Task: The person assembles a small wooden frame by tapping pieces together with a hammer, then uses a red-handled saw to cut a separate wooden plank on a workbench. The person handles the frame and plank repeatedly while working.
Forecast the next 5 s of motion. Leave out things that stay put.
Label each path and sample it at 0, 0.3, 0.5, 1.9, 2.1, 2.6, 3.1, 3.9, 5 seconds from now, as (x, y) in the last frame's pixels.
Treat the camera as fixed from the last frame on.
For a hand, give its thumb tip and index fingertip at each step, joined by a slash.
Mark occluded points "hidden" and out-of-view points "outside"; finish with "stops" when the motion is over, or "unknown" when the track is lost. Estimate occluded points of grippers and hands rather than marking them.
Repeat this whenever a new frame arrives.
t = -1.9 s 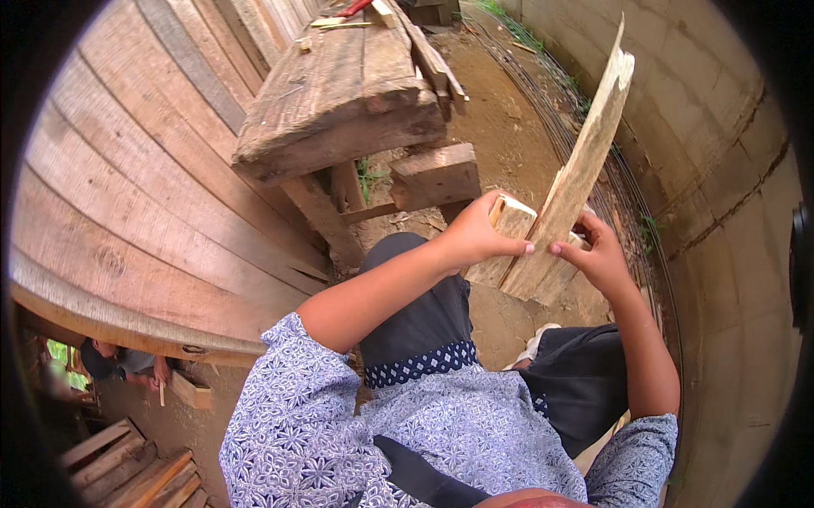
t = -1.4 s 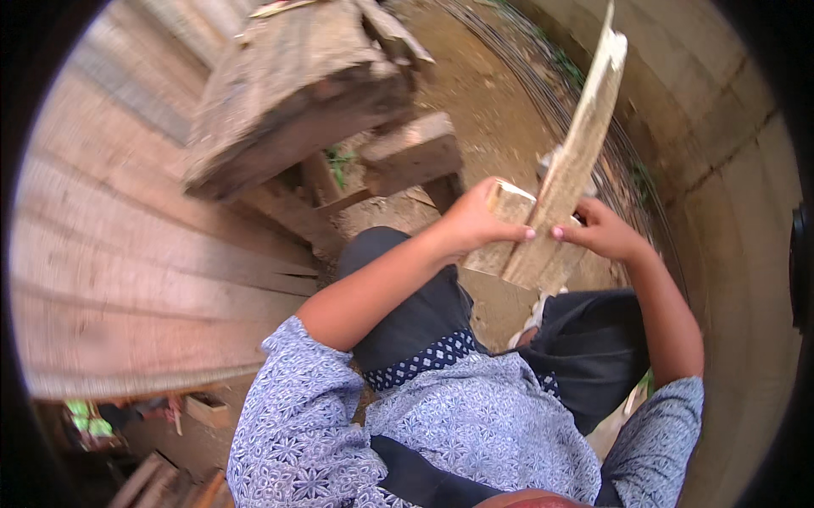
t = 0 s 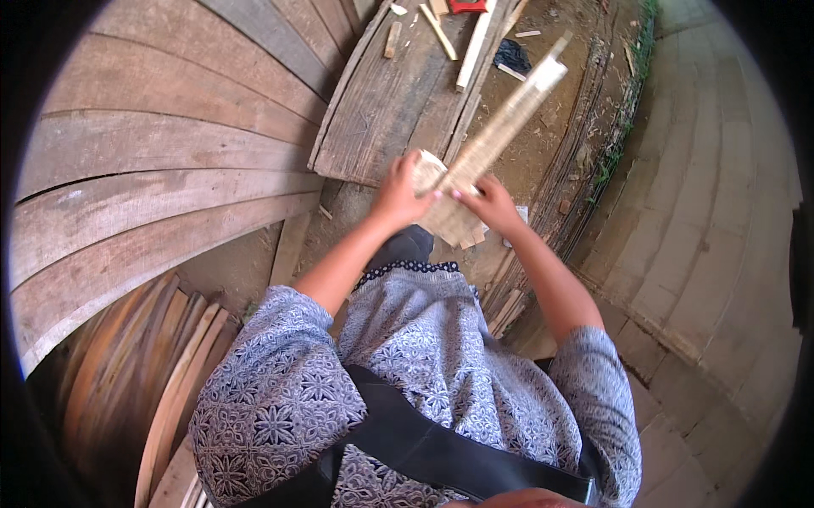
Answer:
small wooden frame: (444, 206) (408, 175) (414, 180) (408, 176) (411, 174) (412, 167) (416, 163) (407, 168) (409, 168)
long splintered wooden plank: (496, 132) (435, 108) (435, 109) (432, 117) (433, 116) (429, 111) (433, 104) (420, 114) (420, 121)
red-handled hand saw: (467, 5) (467, 5) (467, 5) outside outside (503, 100) (470, 171) (491, 184) (510, 211)
left hand: (436, 192)/(414, 149) (397, 166)/(371, 134) (403, 163)/(378, 135) (388, 168)/(367, 154) (391, 164)/(369, 152) (388, 157)/(366, 146) (389, 153)/(365, 143) (375, 159)/(352, 150) (380, 153)/(357, 143)
right hand: (453, 195)/(465, 186) (408, 165)/(431, 164) (414, 160)/(437, 160) (475, 26)/(477, 7) outside (555, 102)/(551, 112) (496, 183)/(501, 192) (483, 185)/(500, 196) (527, 217)/(537, 223)

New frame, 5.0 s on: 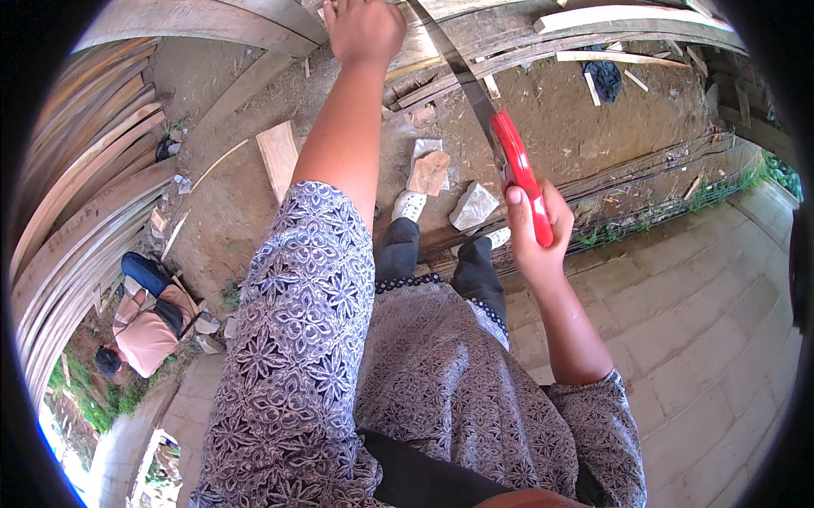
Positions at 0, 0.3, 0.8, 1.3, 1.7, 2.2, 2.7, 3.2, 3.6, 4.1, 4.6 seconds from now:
long splintered wooden plank: (463, 5) (477, 3) (480, 5) (478, 2) (480, 2) (477, 3) (466, 10) (466, 8) (466, 7) (482, 4) (480, 7)
red-handled hand saw: (496, 123) (487, 92) (486, 82) (501, 132) (517, 154) (470, 82) (490, 118) (514, 158) (510, 148) (475, 74) (474, 78)
right hand: (507, 186)/(513, 205) (506, 158)/(511, 185) (501, 141)/(511, 171) (511, 204)/(520, 222) (523, 227)/(529, 234) (477, 153)/(490, 173) (497, 188)/(504, 203) (518, 222)/(527, 235) (509, 199)/(517, 213) (482, 153)/(491, 165) (477, 138)/(485, 154)

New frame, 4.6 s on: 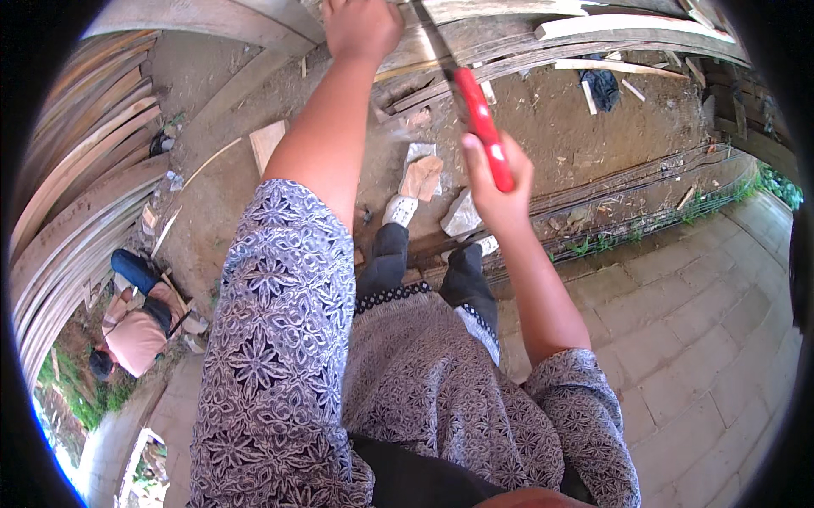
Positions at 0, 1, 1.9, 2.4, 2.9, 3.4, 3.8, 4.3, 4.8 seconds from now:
small wooden frame: (410, 46) (385, 46) (368, 32) (368, 32) (363, 52) (384, 43) outside hidden hidden
long splintered wooden plank: (471, 8) (486, 17) (484, 11) (728, 113) (783, 235) (763, 237) (767, 231) (741, 151) (565, 37)
red-handled hand saw: (460, 79) (455, 76) (703, 152) hidden hidden (783, 231) (783, 209) (764, 134) (770, 156)
left hand: (386, 7)/outside (410, 34)/outside (404, 92)/(383, 58) (573, 126)/(553, 55) (348, 63)/(334, 93) (358, 77)/(339, 80) outside (641, 158)/(627, 108) (480, 79)/(462, 47)
right hand: (462, 141)/(471, 157) (466, 144)/(476, 170) (701, 224)/(693, 225) unknown

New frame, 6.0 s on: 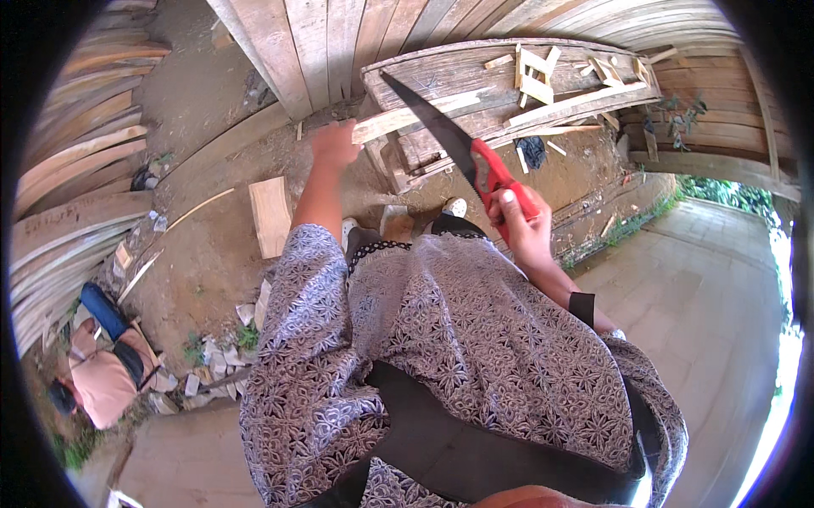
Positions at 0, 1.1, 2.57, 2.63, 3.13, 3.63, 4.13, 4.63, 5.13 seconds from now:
long splintered wooden plank: (417, 114) (455, 107) (448, 108) (448, 106) (455, 105) (456, 103) (455, 101) (446, 102) (451, 105)
red-handled hand saw: (471, 152) (562, 124) (449, 139) (450, 137) (464, 122) (461, 129) (453, 126) (454, 131) (428, 106)
left hand: (362, 147)/(354, 121) (401, 136)/(395, 115) (386, 109)/(371, 120) (385, 110)/(370, 120) (387, 146)/(375, 119) (386, 128)/(385, 119) (380, 124)/(380, 123) (375, 130)/(375, 125) (376, 136)/(375, 132)
right hand: (506, 192)/(499, 197) (622, 167)/(604, 172) (465, 179)/(471, 158) (466, 177)/(471, 157) (484, 152)/(485, 139) (484, 158)/(486, 146) (473, 156)/(477, 141) (481, 172)/(484, 149) (445, 128)/(449, 112)

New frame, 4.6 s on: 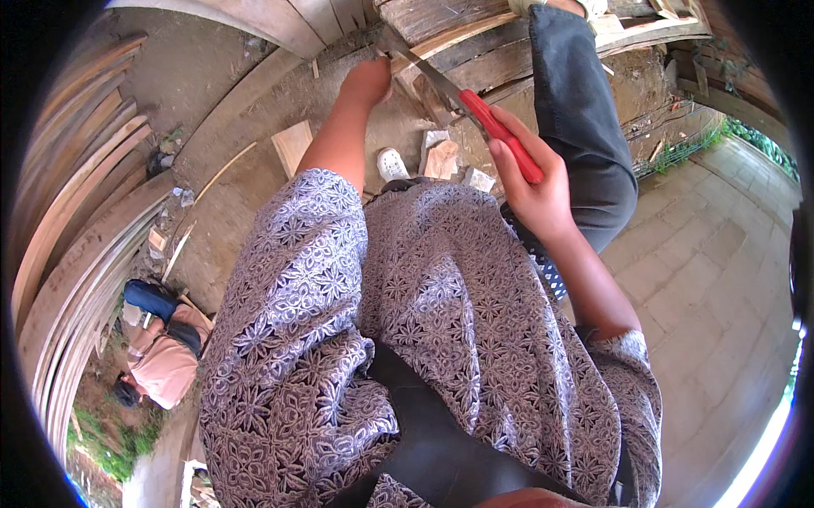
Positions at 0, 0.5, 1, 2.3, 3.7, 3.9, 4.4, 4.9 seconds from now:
long splintered wooden plank: (460, 36) (467, 40) (459, 35) (466, 40) (469, 49) stops
red-handled hand saw: (462, 98) (429, 65) (494, 128) (421, 65) (429, 84) (438, 82) (431, 80) (429, 60)
left hand: (383, 76)/(383, 69) (385, 83)/(384, 77) (378, 83)/(379, 77) (385, 86)/(384, 78) (398, 103)/(389, 84) (400, 103)/(393, 85) (399, 92)/(389, 75) (397, 88)/(389, 76)
right hand: (496, 148)/(500, 116) (452, 92)/(456, 69) (529, 179)/(532, 142) (446, 95)/(448, 71) (449, 121)/(454, 94) (460, 115)/(464, 93) (457, 121)/(463, 94) (454, 89)/(459, 73)

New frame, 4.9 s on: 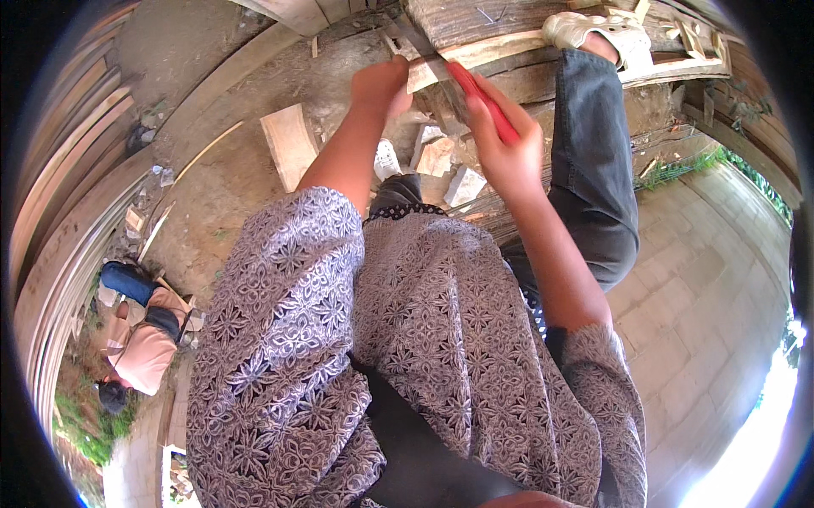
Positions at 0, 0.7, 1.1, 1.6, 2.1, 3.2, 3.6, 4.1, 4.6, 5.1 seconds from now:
red-handled hand saw: (453, 72) (449, 83) (446, 69) (477, 78) (467, 110) (453, 122) (457, 92) (441, 42) (458, 77) (465, 92)
right hand: (476, 110)/(482, 90) (465, 128)/(475, 98) (468, 108)/(475, 90) (503, 128)/(511, 101) (486, 157)/(494, 132) (458, 172)/(471, 138) (472, 144)/(484, 112) (457, 73)/(459, 50) (474, 115)/(481, 91) (483, 135)/(491, 108)

